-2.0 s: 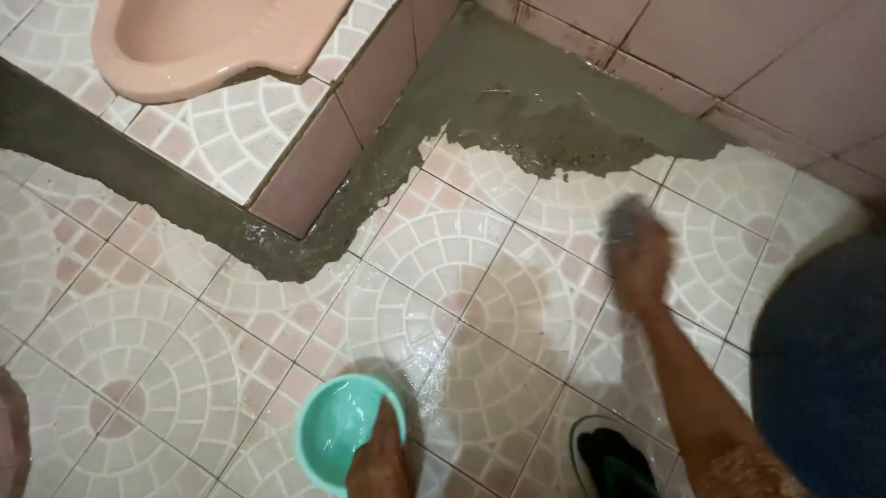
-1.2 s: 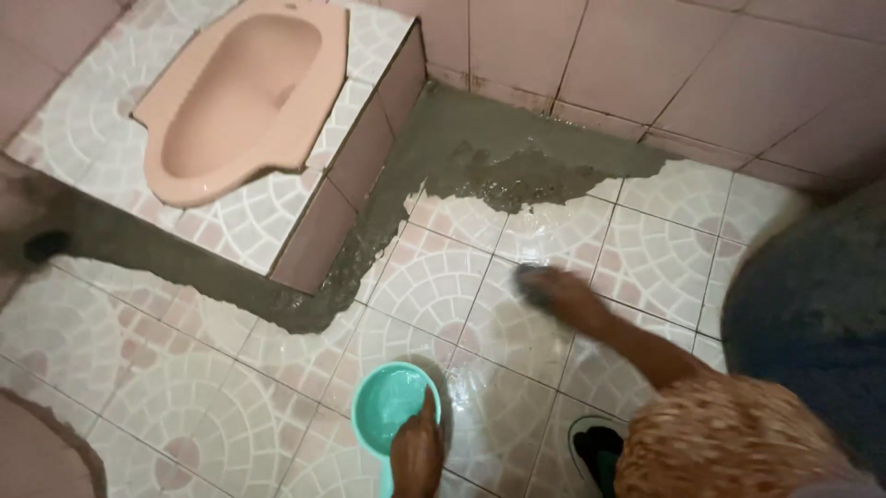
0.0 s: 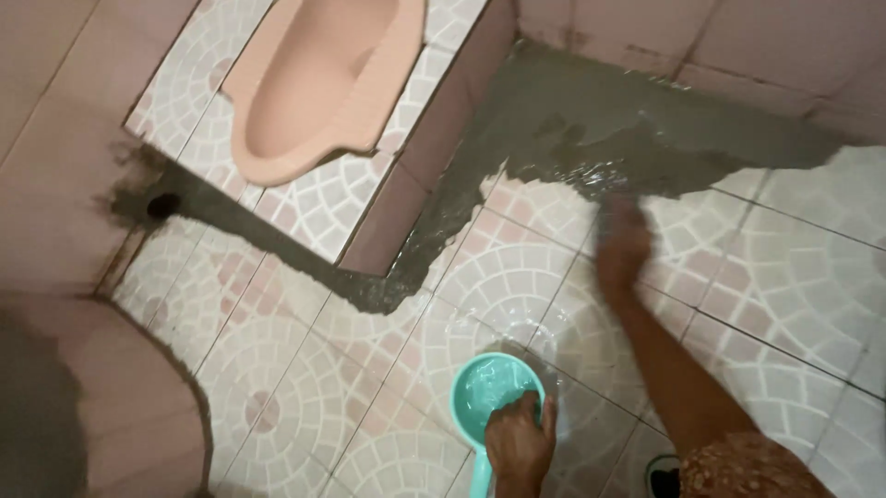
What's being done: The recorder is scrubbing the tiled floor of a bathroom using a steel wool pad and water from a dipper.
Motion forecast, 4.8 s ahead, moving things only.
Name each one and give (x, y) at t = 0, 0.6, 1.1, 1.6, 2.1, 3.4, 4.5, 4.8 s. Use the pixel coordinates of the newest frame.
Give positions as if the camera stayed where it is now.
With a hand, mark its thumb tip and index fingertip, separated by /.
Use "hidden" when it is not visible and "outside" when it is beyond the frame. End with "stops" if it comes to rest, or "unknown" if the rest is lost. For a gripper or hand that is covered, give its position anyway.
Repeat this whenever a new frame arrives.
turquoise plastic water dipper: (497, 401) (504, 394) (512, 396) (500, 396) (503, 384) stops
gray steel wool pad: (617, 217) (630, 228) (459, 287) (607, 222) (560, 264) (713, 189) (461, 259) (544, 267)
left hand: (548, 396)/(534, 404) (556, 403)/(538, 412) (563, 408)/(547, 414) (553, 400)/(536, 409) (561, 388)/(545, 393) (542, 369)/(533, 382) (552, 375)/(541, 387) (550, 375)/(539, 387)
right hand: (619, 209)/(633, 194) (609, 238)/(610, 219) (480, 290)/(455, 264) (590, 211)/(589, 209) (564, 272)/(552, 250) (689, 211)/(698, 187) (468, 263)/(461, 243) (545, 278)/(531, 262)

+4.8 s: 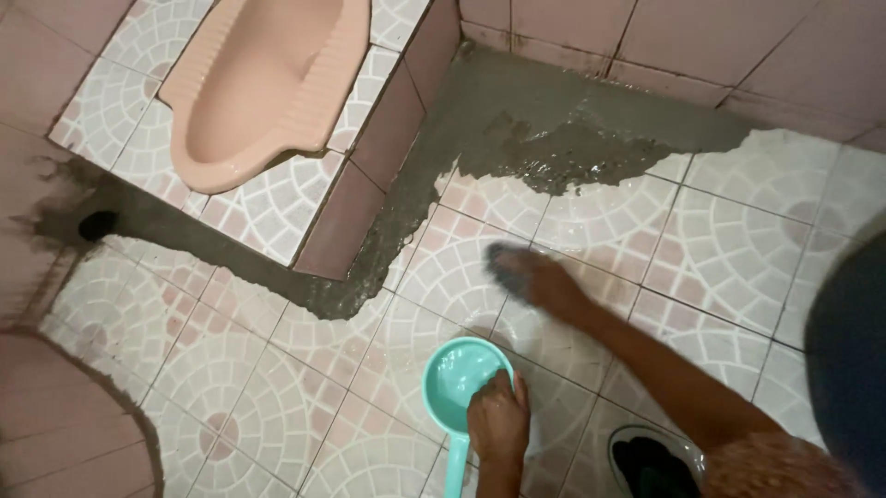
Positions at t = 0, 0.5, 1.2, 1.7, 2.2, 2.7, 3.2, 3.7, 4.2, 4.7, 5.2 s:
gray steel wool pad: (508, 267) (436, 240) (502, 198) (513, 260) (408, 279) (586, 194) (451, 275) (609, 193) (581, 223) (455, 229) (624, 169)
right hand: (510, 278)/(495, 263) (444, 247)/(433, 223) (489, 206)/(496, 188) (509, 275)/(496, 251) (419, 281)/(402, 261) (556, 195)/(566, 170) (460, 271)/(450, 250) (586, 201)/(584, 189) (588, 235)/(577, 219) (459, 229)/(454, 220) (580, 168)/(577, 156)

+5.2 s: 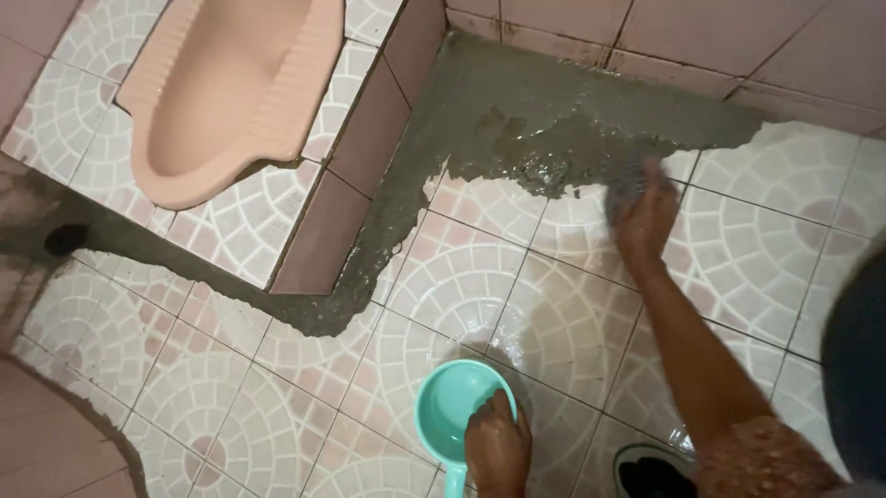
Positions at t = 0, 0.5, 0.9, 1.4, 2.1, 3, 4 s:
gray steel wool pad: (631, 195) (418, 307) (533, 202) (447, 300) (405, 317) (433, 308) (501, 276)
right hand: (583, 194)/(580, 179) (437, 321)/(410, 298) (507, 215)/(513, 191) (458, 308)/(438, 277) (424, 324)/(396, 305) (446, 317)/(426, 289) (499, 287)/(487, 263)

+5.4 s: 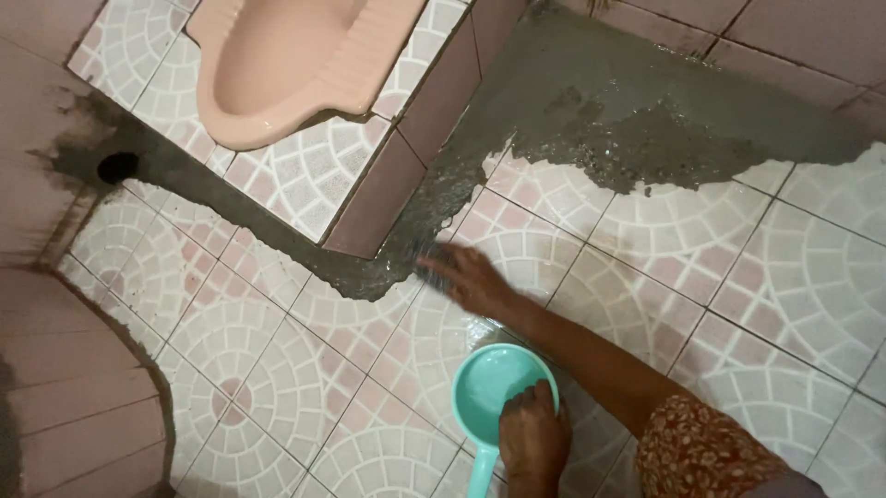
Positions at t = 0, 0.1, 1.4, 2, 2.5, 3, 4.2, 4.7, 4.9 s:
turquoise plastic water dipper: (505, 396) (503, 390) (503, 386) (506, 379) (508, 385) (571, 327) (656, 293) (642, 310) (601, 353)
gray steel wool pad: (438, 267) (456, 290) (807, 191) (631, 221) (601, 239) (755, 218) (726, 112) outside (778, 158)
left hand: (558, 399)/(547, 399) (557, 397)/(545, 394) (558, 382)/(546, 387) (559, 379)/(547, 380) (565, 383)/(552, 384) (630, 335)/(615, 340) (717, 318)/(706, 304) (678, 359)/(669, 352) (635, 407)/(628, 394)
right hand: (450, 278)/(437, 248) (480, 309)/(450, 279) (750, 178)/(736, 170) (625, 223)/(610, 212) (622, 249)/(620, 218) (744, 245)/(769, 195) (716, 130)/(742, 97) outside (811, 162)/(801, 144)

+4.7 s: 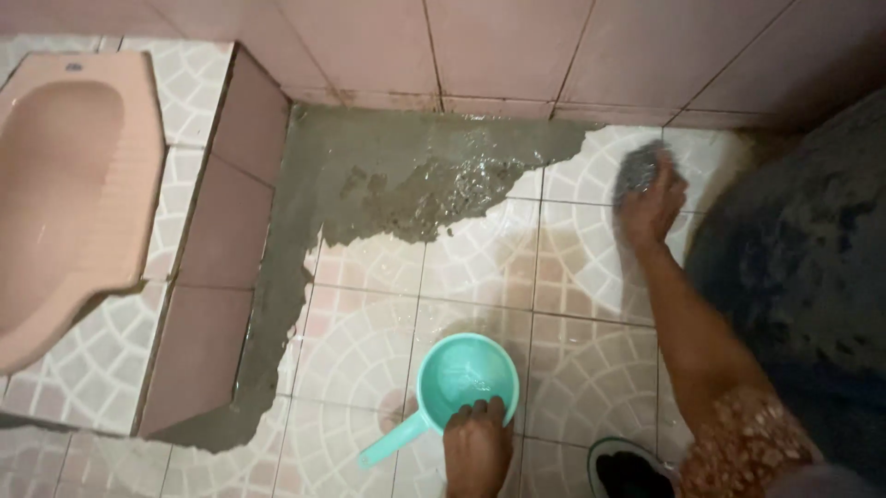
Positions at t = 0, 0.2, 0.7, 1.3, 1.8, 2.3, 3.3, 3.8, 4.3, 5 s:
turquoise plastic water dipper: (467, 383) (447, 434) outside outside outside outside outside outside outside outside
gray steel wool pad: (642, 173) (534, 213) (485, 305) (290, 497) (496, 350) outside outside outside (351, 417) (430, 479)
left hand: (505, 420)/(495, 418) (486, 476)/(476, 468) outside outside outside outside outside outside outside outside
right hand: (605, 188)/(615, 158) (555, 212)/(546, 197) (473, 331)/(465, 304) (326, 489)/(287, 469) (461, 353)/(470, 316) outside outside outside (364, 438)/(349, 409) outside/(419, 468)

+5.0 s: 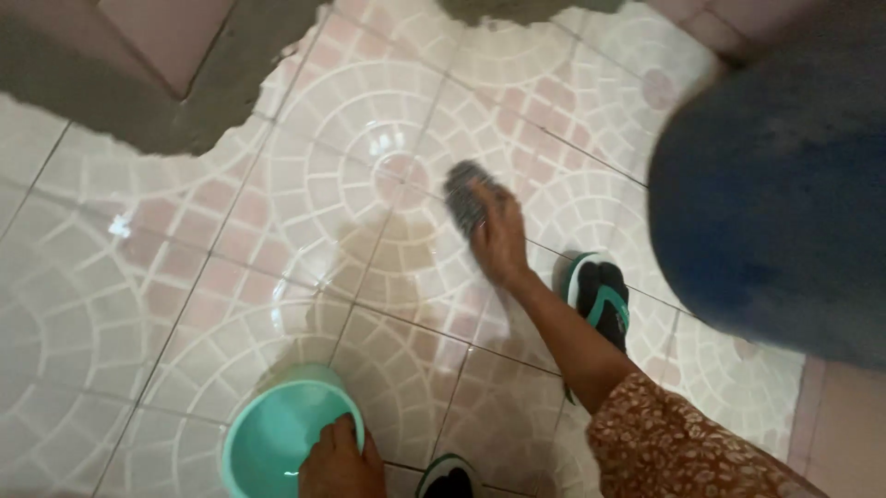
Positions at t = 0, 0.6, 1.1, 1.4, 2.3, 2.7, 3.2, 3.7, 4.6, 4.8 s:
turquoise plastic water dipper: (293, 443) (288, 428) (398, 384) (541, 345) (723, 387) (729, 387) (726, 389) (730, 393) stops
gray steel wool pad: (471, 198) (456, 309) (543, 268) (668, 327) (852, 394) outside (821, 392) (849, 423) (845, 399) outside
left hand: (364, 434)/(348, 424) (354, 430)/(346, 425) (449, 404)/(443, 390) (578, 383)/(572, 371) (745, 433)/(734, 424) (747, 434)/(740, 418) (741, 431)/(734, 423) (749, 434)/(737, 423) stops
right hand: (460, 213)/(455, 195) (458, 331)/(446, 299) (565, 297)/(561, 273) (668, 342)/(642, 316) (847, 399)/(870, 388) outside (837, 401)/(825, 376) (869, 432)/(847, 415) (843, 417)/(854, 392) (875, 439)/outside

